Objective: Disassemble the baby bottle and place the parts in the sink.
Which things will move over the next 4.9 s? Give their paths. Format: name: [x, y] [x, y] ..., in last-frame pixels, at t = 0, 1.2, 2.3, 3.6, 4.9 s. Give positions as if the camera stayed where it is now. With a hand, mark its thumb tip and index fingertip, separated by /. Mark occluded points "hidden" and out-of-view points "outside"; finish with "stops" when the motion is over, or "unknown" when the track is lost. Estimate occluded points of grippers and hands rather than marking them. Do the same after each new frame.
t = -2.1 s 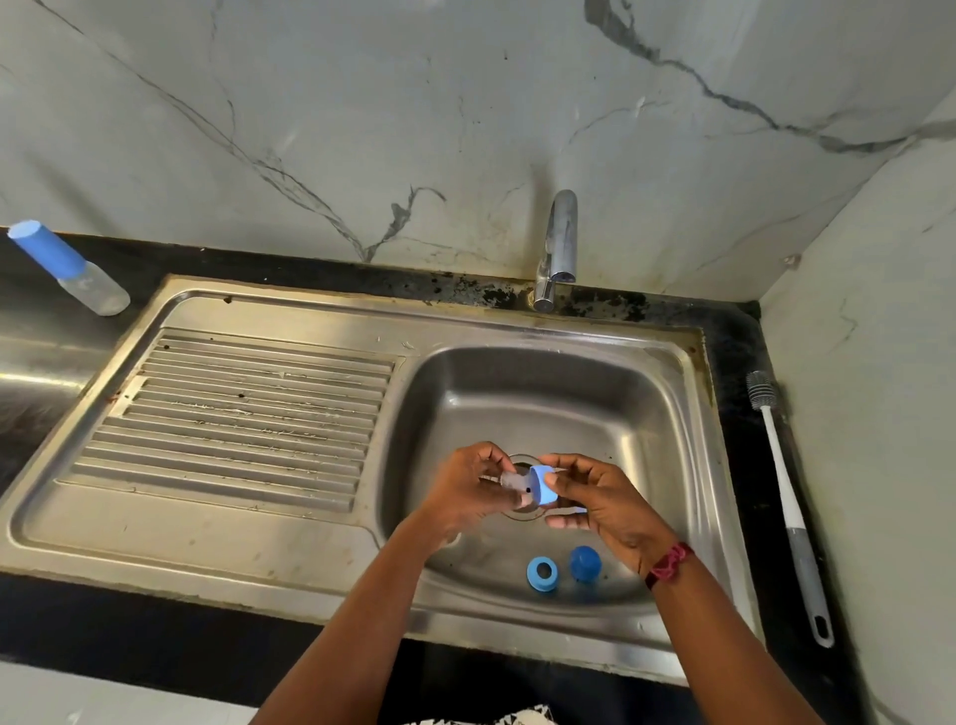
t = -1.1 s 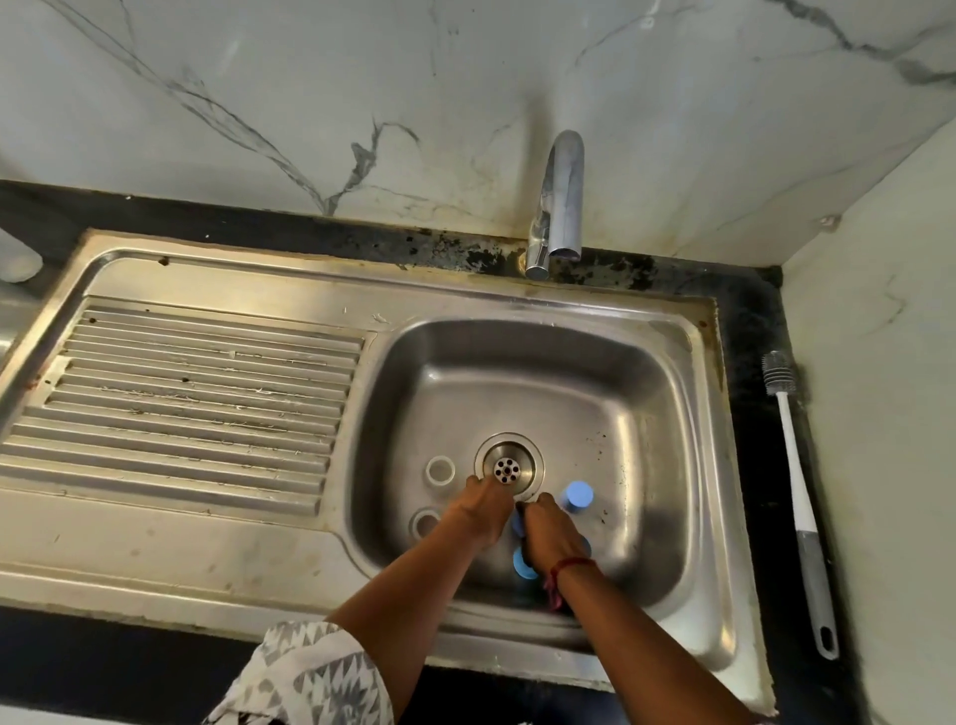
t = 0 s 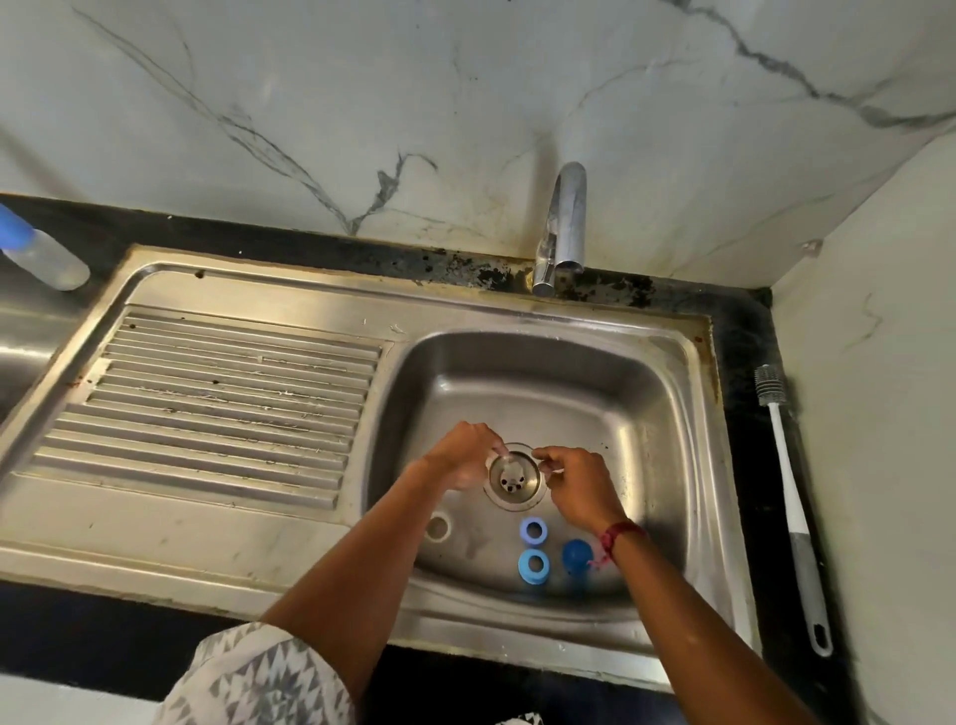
clear baby bottle body: [52, 262] [52, 262] [52, 262] [52, 262] [83, 276]
light blue collar ring: [24, 239] [24, 239] [24, 239] [24, 239] [49, 253]
left hand: [478, 463]/[506, 452] [522, 493]/[517, 466] [499, 480]/[500, 472] [114, 382]/[115, 366] [83, 266]/[44, 256]
right hand: [556, 476]/[536, 453] [560, 469]/[543, 447] [565, 480]/[547, 459] [170, 386]/[179, 363] [76, 277]/[99, 265]

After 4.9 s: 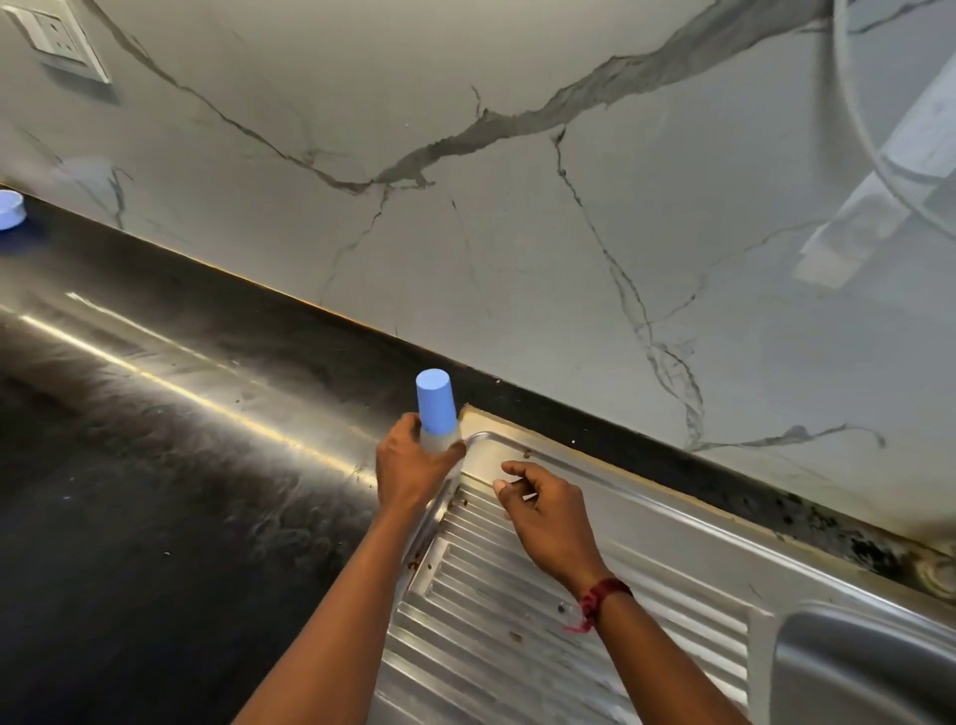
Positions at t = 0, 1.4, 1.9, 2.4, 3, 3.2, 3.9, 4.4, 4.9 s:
clear baby bottle body: [439, 441] outside outside outside outside outside outside outside outside
light blue bottle cap: [435, 398] outside outside outside outside outside outside stops
light blue collar ring: [439, 425] hidden outside outside outside outside outside outside outside
left hand: [467, 445]/[432, 425] outside outside outside outside outside outside outside outside
right hand: [499, 480]/[504, 461] outside outside outside outside outside outside outside outside

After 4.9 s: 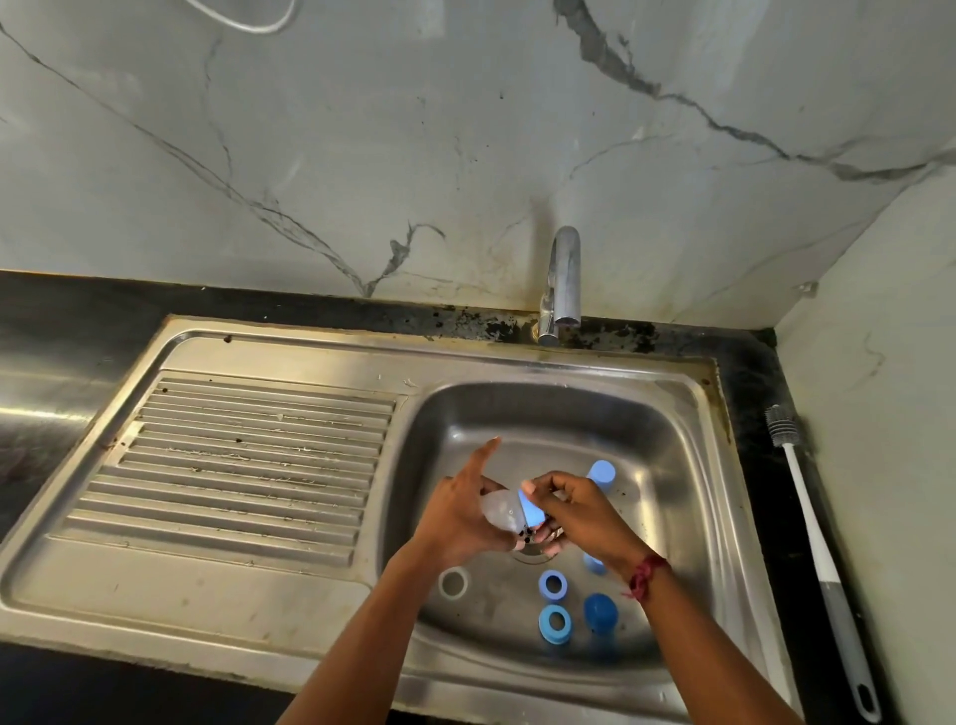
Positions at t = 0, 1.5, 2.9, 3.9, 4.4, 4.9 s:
clear baby bottle body: [500, 511] [475, 456] stops
light blue collar ring: [532, 507] [560, 488] [540, 503] [556, 500] [550, 496] [545, 496]
clear silicone nipple: hidden [581, 492] [561, 507] hidden hidden hidden
left hand: [521, 546]/[497, 438] [479, 471]/[476, 445] [546, 503]/[542, 487] [559, 508]/[556, 481] [554, 517]/[548, 479] [549, 517]/[541, 478]
right hand: [523, 485]/[523, 495] [550, 501]/[555, 473] [554, 507]/[557, 489] [569, 508]/[563, 503] [557, 506]/[559, 491] [562, 505]/[563, 493]

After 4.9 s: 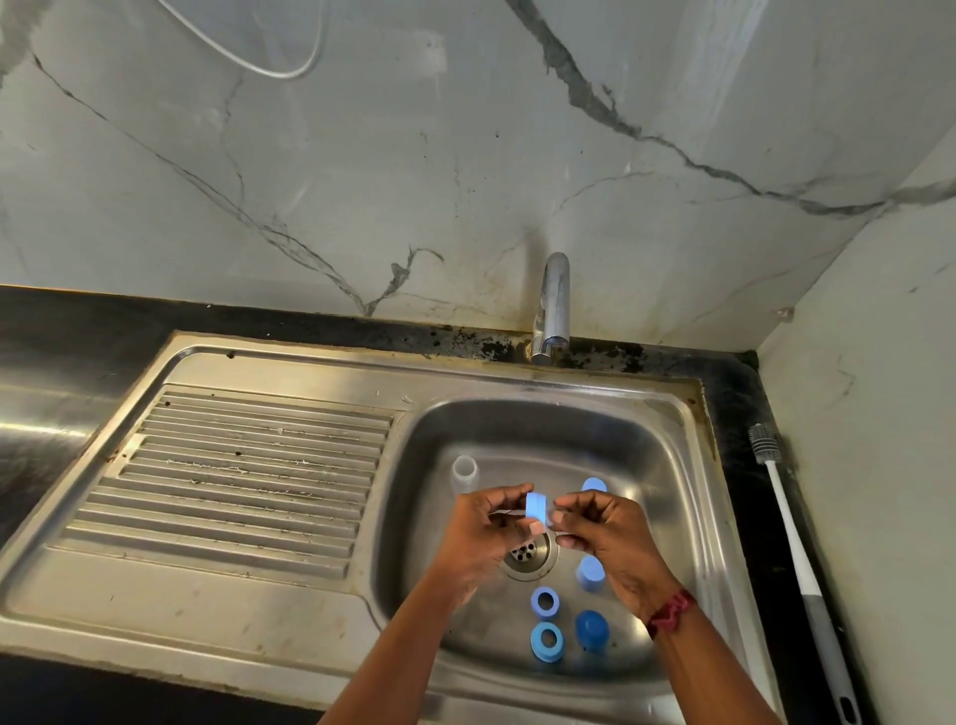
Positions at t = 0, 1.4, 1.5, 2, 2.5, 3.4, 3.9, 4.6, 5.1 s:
light blue collar ring: [536, 508] [542, 513] [545, 512] [563, 505] [559, 495] [545, 490] [542, 486] stops
clear silicone nipple: hidden [530, 515] [532, 514] [526, 503] [509, 485] hidden hidden hidden hidden
left hand: [540, 529]/[533, 491] [549, 539]/[533, 510] [553, 537]/[532, 509] [530, 519]/[515, 496] [536, 493]/[515, 486] [516, 491]/[508, 480] [521, 479]/[508, 458] [528, 471]/[501, 458] [525, 484]/[522, 483]
right hand: [553, 516]/[554, 505] [543, 515]/[540, 512] [545, 513]/[549, 507] [557, 499]/[554, 483] [546, 500]/[564, 499] [552, 499]/[547, 472] [541, 490]/[544, 474] [545, 469]/[548, 475] [548, 473]/[539, 494]

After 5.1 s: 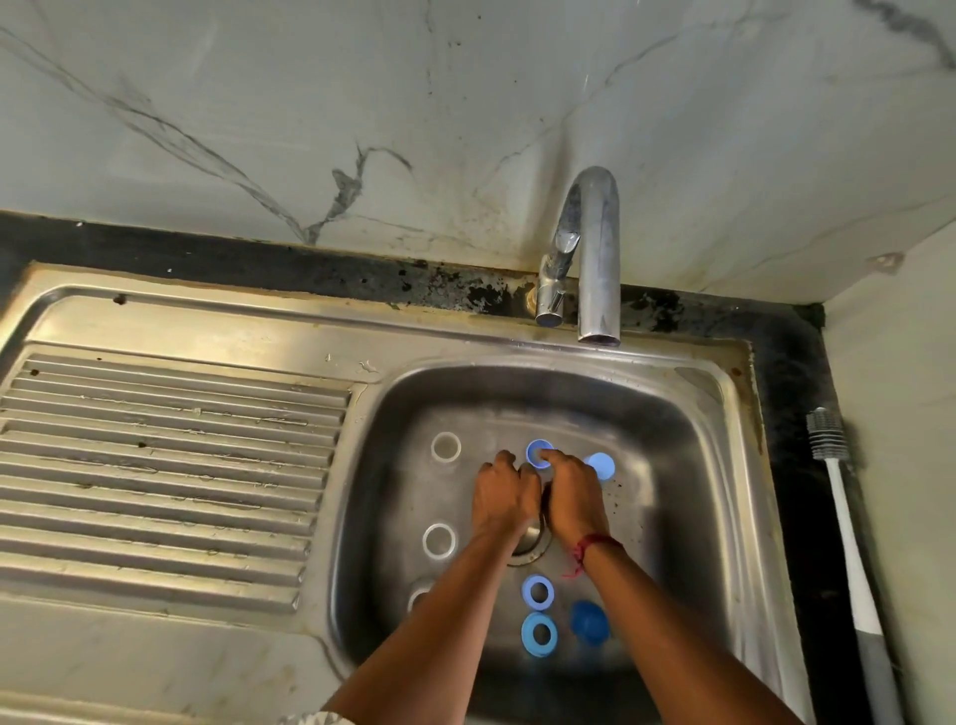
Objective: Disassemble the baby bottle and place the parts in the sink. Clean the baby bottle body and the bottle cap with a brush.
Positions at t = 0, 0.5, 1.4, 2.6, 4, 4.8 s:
white and grey bottle brush: [859, 583] [859, 583] [859, 583] [809, 568] [621, 612] [614, 585]
left hand: [520, 468]/[516, 462] [475, 475]/[489, 478] [486, 576]/[502, 574] [483, 535]/[496, 527] [430, 478]/[425, 474] [465, 470]/[431, 437]
right hand: [549, 456]/[537, 483] [602, 513]/[587, 496] [681, 611]/[666, 601] [833, 548]/[831, 543] [595, 586]/[593, 585] [584, 592]/[589, 568]

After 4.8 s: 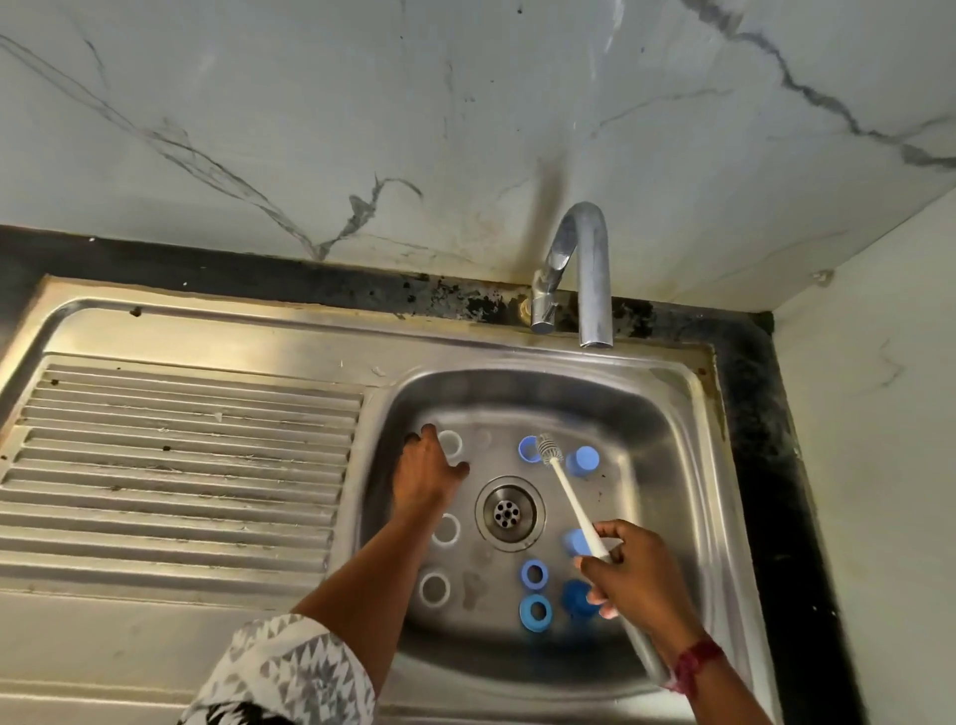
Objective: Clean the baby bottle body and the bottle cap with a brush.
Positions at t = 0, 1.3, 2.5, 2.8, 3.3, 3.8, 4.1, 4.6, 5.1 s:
clear baby bottle body: [448, 447] [487, 498] [462, 461] [461, 452] [484, 472] [489, 479] [487, 462] [493, 465] [485, 461]
white and grey bottle brush: [603, 559] [776, 672] outside [612, 709] [602, 699] [601, 709] [595, 675] [616, 681] [596, 682]
left hand: [468, 464]/[434, 436] [524, 552]/[476, 462] [467, 444]/[449, 433] [471, 434]/[452, 424] [521, 481]/[472, 446] [526, 486]/[485, 446] [528, 465]/[473, 432] [534, 481]/[492, 438] [518, 475]/[483, 419]
right hand: [580, 562]/[583, 542] [791, 690]/[769, 648] outside/[621, 676] [624, 696]/[600, 662] [600, 669]/[599, 606] [588, 683]/[581, 675] [577, 654]/[580, 626] [608, 663]/[604, 668] [589, 662]/[571, 673]

